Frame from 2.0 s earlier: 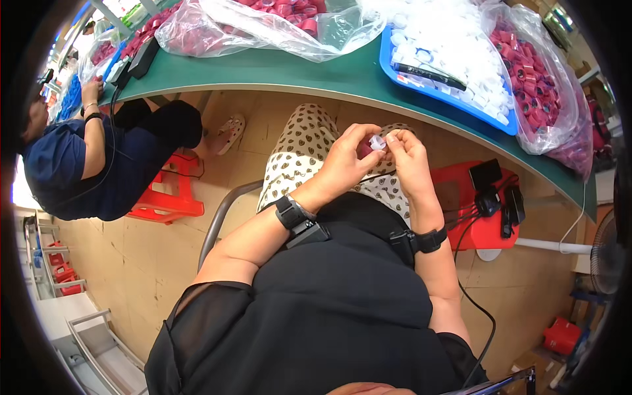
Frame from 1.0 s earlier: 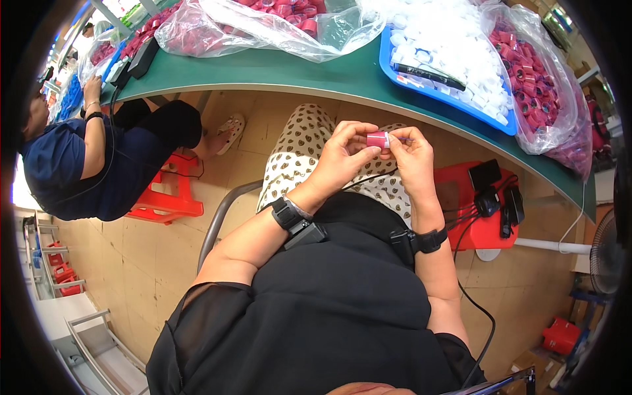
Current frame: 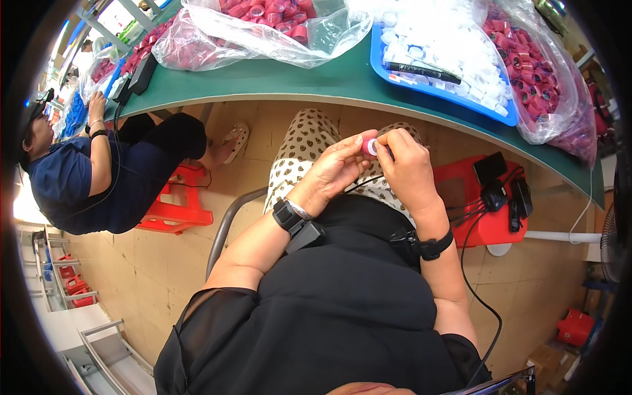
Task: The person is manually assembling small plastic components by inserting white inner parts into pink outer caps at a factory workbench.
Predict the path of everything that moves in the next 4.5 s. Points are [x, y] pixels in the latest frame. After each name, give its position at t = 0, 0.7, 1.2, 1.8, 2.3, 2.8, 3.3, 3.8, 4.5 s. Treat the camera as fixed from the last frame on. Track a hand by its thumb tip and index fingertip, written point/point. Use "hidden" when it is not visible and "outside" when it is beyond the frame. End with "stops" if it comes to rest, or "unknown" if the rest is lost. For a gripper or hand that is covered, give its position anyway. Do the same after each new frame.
left hand: [359, 136]/[375, 133] [361, 136]/[380, 141] [359, 134]/[376, 140] [360, 138]/[376, 139] [357, 134]/[374, 145] [369, 145]/[370, 137] [363, 145]/[364, 136] [367, 150]/[372, 143] [359, 148]/[366, 145]
right hand: [382, 144]/[388, 146] [382, 147]/[388, 148] [374, 146]/[381, 145] [370, 148]/[377, 145] [377, 144]/[376, 147] [372, 147]/[375, 150] [365, 150]/[369, 152] [368, 148]/[375, 151] [363, 152]/[371, 152]

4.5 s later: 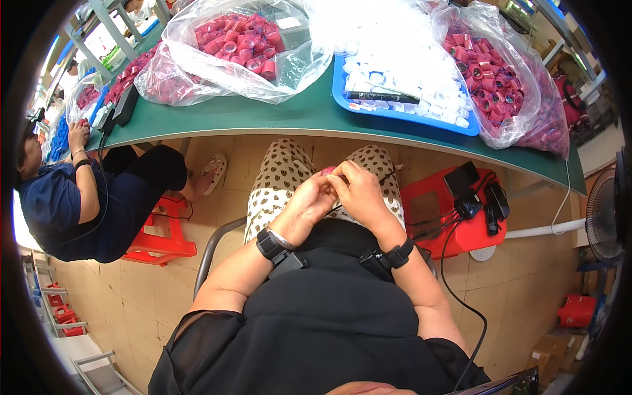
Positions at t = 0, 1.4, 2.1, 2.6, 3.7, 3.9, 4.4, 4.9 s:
pink plastic cap: [328, 172] [335, 171] [342, 168] [344, 170] hidden hidden hidden hidden
left hand: [329, 174]/[336, 170] [336, 168]/[341, 167] [342, 173]/[342, 158] [348, 178]/[346, 163] [379, 70]/[377, 59] [386, 68]/[379, 58] [376, 42]/[378, 42] [373, 59]/[382, 64]
right hand: [332, 178]/[340, 177] [346, 165]/[347, 169] [354, 159]/[354, 161] [348, 168]/[350, 163] [473, 70]/[478, 65] [476, 69]/[483, 68] [495, 46]/[497, 42] unknown

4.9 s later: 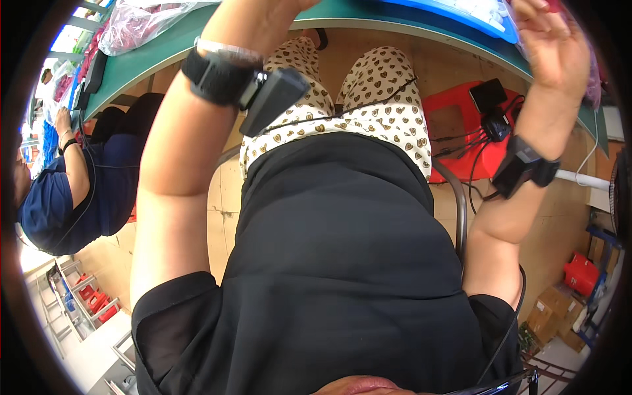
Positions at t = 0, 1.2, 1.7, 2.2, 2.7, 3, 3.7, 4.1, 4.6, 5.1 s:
pink plastic cap with wire: hidden [401, 7] hidden hidden hidden hidden [540, 23] hidden hidden hidden
left hand: outside outside outside [517, 44]/[511, 43] [518, 66]/[512, 67] [507, 48]/[502, 50] outside [379, 42]/[403, 51] [356, 50]/[375, 55] [330, 34]/[342, 35]

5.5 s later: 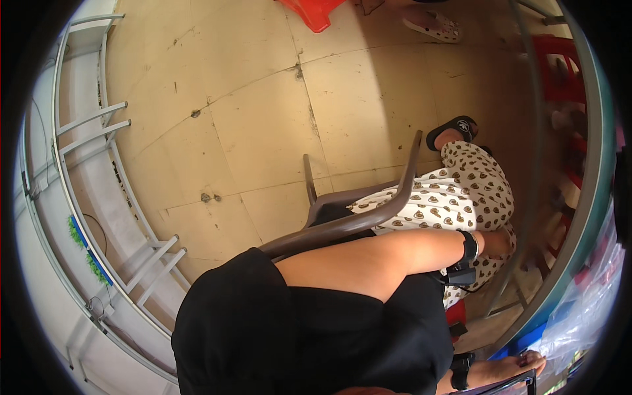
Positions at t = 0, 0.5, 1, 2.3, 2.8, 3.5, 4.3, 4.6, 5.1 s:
pink plastic cap with wire: hidden hidden hidden hidden hidden [481, 368] [466, 377] [466, 381] hidden
white plastic insert: hidden hidden hidden hidden hidden hidden [496, 381] [488, 373] [488, 345]
left hand: [510, 250]/[505, 255] [508, 252]/[507, 255] [508, 251]/[504, 254] [513, 337]/[511, 336] [484, 359]/[490, 354] [497, 371]/[504, 367] outside/[510, 378] [491, 388]/[501, 371] [495, 353]/[496, 344]
right hand: [540, 360]/[544, 353] [537, 344]/[540, 340] [534, 365]/[537, 364] [527, 355]/[533, 354] [484, 359]/[488, 357] [487, 372]/[493, 367] [474, 382]/[478, 380] [474, 387]/[479, 384] [446, 330]/[450, 331]

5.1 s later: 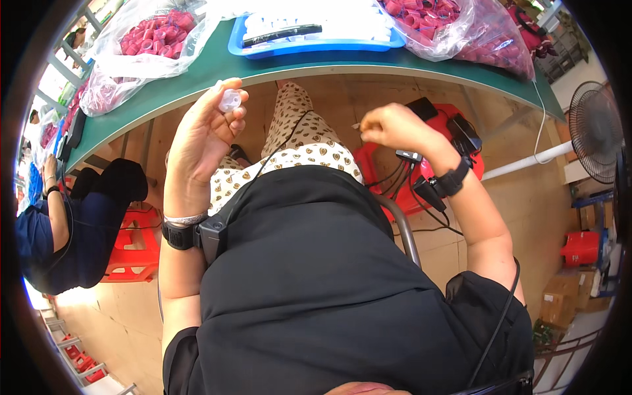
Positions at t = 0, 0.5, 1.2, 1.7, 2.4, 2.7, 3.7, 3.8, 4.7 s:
white plastic insert: [229, 100] [235, 101] [240, 99] [250, 104] [247, 113] [247, 115] [252, 115] [253, 113] [258, 118]
small black box with cables: [410, 154] [440, 152] [434, 154] stops
left hand: [217, 86]/[236, 84] [223, 88]/[243, 86] [231, 85]/[247, 84] [241, 92]/[257, 93] [241, 100]/[255, 98] [240, 101]/[255, 100] [244, 101]/[258, 100] [246, 100]/[259, 100] [249, 104]/[264, 106]
right hand: [372, 138]/[375, 130] [438, 152]/[438, 153] [385, 162]/[387, 163] [451, 205]/[440, 208] [440, 188]/[419, 197] [442, 196]/[443, 205] [420, 228]/[420, 234] [409, 224]/[411, 232] [372, 121]/[382, 109]

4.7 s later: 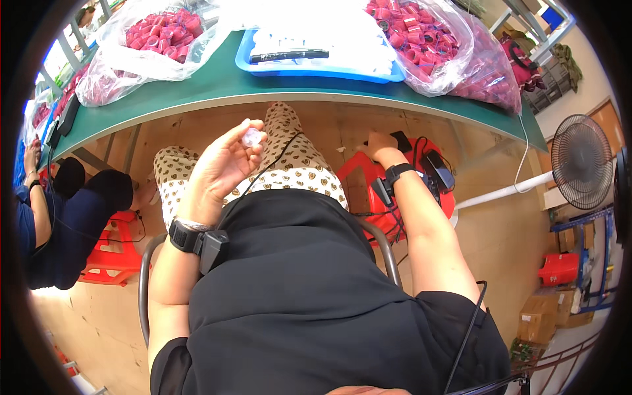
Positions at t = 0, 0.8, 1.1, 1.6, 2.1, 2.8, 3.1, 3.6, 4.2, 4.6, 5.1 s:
pink plastic cap with wire: hidden [325, 142] [265, 127] [259, 156] [270, 149] [274, 146] [273, 145] [272, 144] [270, 143] stops
white plastic insert: [252, 137] [255, 149] [249, 147] [240, 144] [230, 141] [235, 139] [235, 139] [234, 140] [237, 140] [240, 143] [242, 144]
left hand: [245, 122]/[259, 125] [254, 134]/[266, 133] [240, 132]/[247, 124] [227, 134]/[238, 129] [209, 129]/[238, 126] [219, 134]/[239, 122] [220, 135]/[239, 122] [221, 137]/[237, 123] [226, 140]/[240, 124] [228, 140]/[244, 128] [231, 141]/[248, 130]
right hand: [358, 147]/[369, 135] [303, 113]/[305, 133] [257, 92]/[251, 111] [240, 135]/[236, 141] [243, 142]/[244, 139] [247, 137]/[250, 136] [250, 136]/[252, 136] [246, 138]/[249, 137] [248, 137]/[250, 137] stops

